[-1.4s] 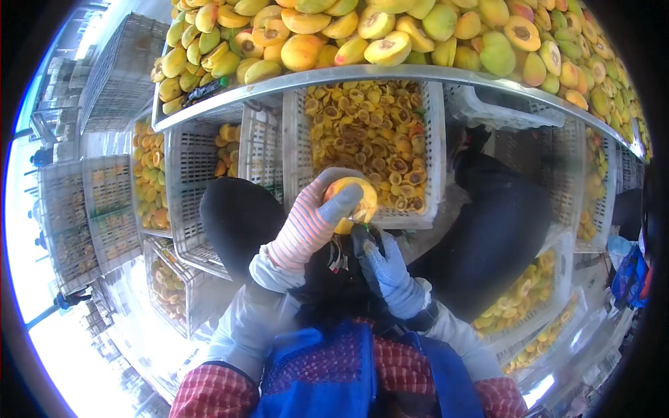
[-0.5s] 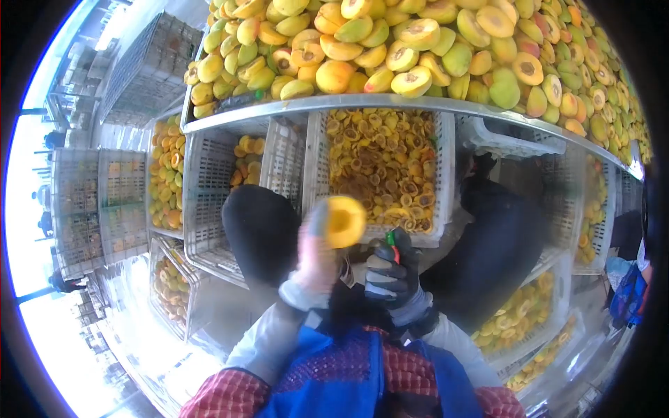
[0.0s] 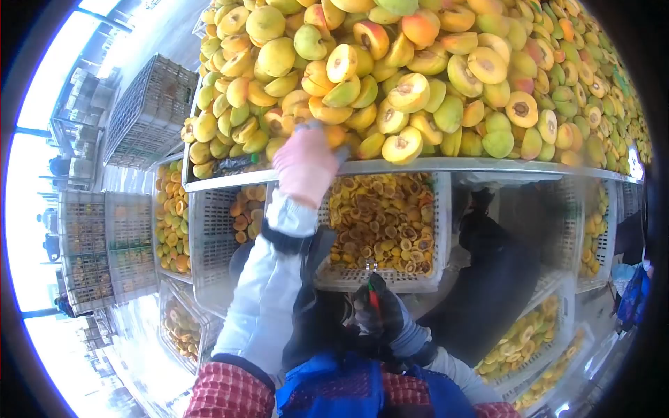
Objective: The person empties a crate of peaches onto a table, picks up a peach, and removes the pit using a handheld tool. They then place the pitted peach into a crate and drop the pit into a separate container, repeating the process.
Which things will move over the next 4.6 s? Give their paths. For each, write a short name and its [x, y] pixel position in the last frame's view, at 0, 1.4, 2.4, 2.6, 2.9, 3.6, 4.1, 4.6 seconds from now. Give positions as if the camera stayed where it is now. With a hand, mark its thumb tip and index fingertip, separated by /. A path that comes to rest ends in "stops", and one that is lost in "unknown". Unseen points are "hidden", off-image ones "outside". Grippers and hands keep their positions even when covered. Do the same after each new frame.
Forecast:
pitting tool with red and green handle: [372, 289] [383, 287] [387, 301] [378, 290] [383, 283] [386, 288] [374, 302] [377, 313]
orange-yellow peach half: [330, 135] [377, 261] [248, 242] hidden hidden hidden hidden hidden
green-yellow peach half: [275, 149] [275, 149] [275, 149] [275, 149] [298, 157] [373, 261] [376, 277] [373, 281]
left hand: [337, 150]/[306, 138] [373, 252]/[379, 246] [251, 234]/[240, 227] [268, 183]/[247, 170] [313, 161]/[299, 146] [369, 264]/[373, 257] [371, 266]/[380, 260] [370, 270]/[378, 270]
right hand: [380, 281]/[364, 301] [372, 299]/[376, 282] [393, 287]/[388, 312] [384, 279]/[372, 301] [387, 272]/[370, 291] [375, 305]/[382, 281] [378, 312]/[365, 304] [381, 300]/[379, 326]

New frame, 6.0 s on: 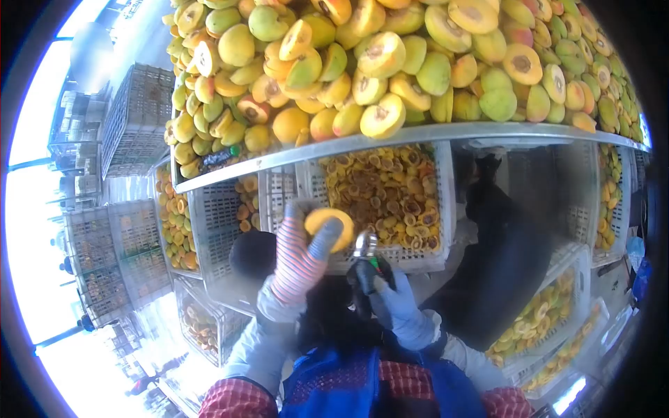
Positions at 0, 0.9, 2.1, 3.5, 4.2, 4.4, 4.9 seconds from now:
pitting tool with red and green handle: [369, 257] [364, 289] [365, 300] [361, 279] [365, 296] [366, 293] [369, 300]
small orange peach half: [329, 229] [353, 268] [290, 266] hidden hidden hidden hidden
golden peach half: [291, 124] [291, 124] [291, 124] [344, 256] [344, 274] [351, 275] [358, 280]
peach pit: hidden [353, 275] [364, 267] hidden hidden hidden hidden
left hand: [331, 219]/[320, 206] [335, 259]/[346, 253] [257, 258]/[273, 251] [330, 252]/[349, 242] [326, 266]/[338, 251] [326, 270]/[340, 252] [347, 268]/[358, 259]
right hand: [369, 274]/[358, 264] [356, 305]/[354, 289] [372, 285]/[371, 315] [353, 295]/[352, 274] [359, 306]/[363, 290] [353, 309]/[362, 287] [360, 309]/[355, 306]

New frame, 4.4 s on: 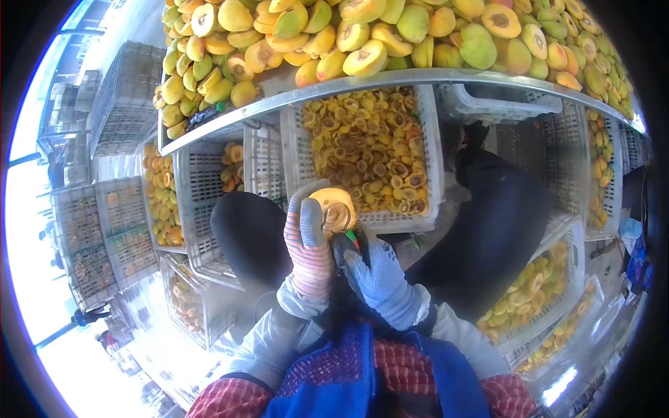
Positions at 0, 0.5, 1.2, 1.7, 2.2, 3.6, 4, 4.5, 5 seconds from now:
pitting tool with red and green handle: [351, 237] [355, 245] [347, 256] [352, 238] [355, 217] [357, 232] [354, 242] [350, 259] [357, 238]
golden peach half: [333, 211] [341, 217] [348, 221] [180, 184] hidden hidden hidden hidden hidden
pale orange peach half: [263, 55] [263, 55] [263, 55] [263, 55] [261, 52] [336, 206] [339, 214] [348, 221] [254, 197]
peach pit: hidden hidden hidden hidden hidden [339, 210] [339, 221] [344, 229] [348, 212]
left hand: [306, 202]/[322, 188] [329, 201]/[341, 196] [334, 205]/[353, 201] [181, 191]/[177, 187] [273, 58]/[247, 53] [316, 191]/[336, 184] [325, 197]/[338, 195] [336, 201]/[355, 202] [236, 181]/[245, 178]
right hand: [337, 254]/[347, 232] [345, 254]/[339, 253] [355, 239]/[339, 268] [360, 224]/[344, 252] [359, 203]/[340, 228] [345, 248]/[346, 236] [345, 254]/[342, 251] [356, 242]/[343, 277] [364, 222]/[356, 249]

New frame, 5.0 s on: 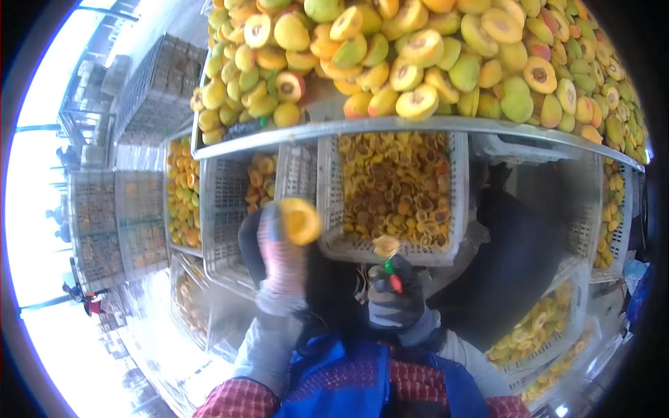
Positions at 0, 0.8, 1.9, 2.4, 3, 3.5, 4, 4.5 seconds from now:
pitting tool with red and green handle: [391, 272] [404, 245] [386, 267] [386, 266] [396, 269] [390, 273] [391, 274] [386, 276]
red-blushed peach half: [289, 86] [341, 120] [379, 241] [375, 240] [372, 244] [381, 248] [379, 250] [379, 253]
left hand: [282, 204]/[288, 200] [333, 137]/[336, 112] [365, 227]/[376, 225] [362, 230]/[371, 224] [357, 229]/[369, 225] [365, 239]/[374, 229] [364, 242]/[371, 229] [370, 240]/[378, 237]
right hand: [398, 257]/[390, 282] [409, 233]/[387, 249] [375, 280]/[375, 267] [376, 276]/[381, 263] [385, 279]/[382, 270] [378, 285]/[384, 264] [377, 288]/[387, 264] [377, 288]/[375, 278]

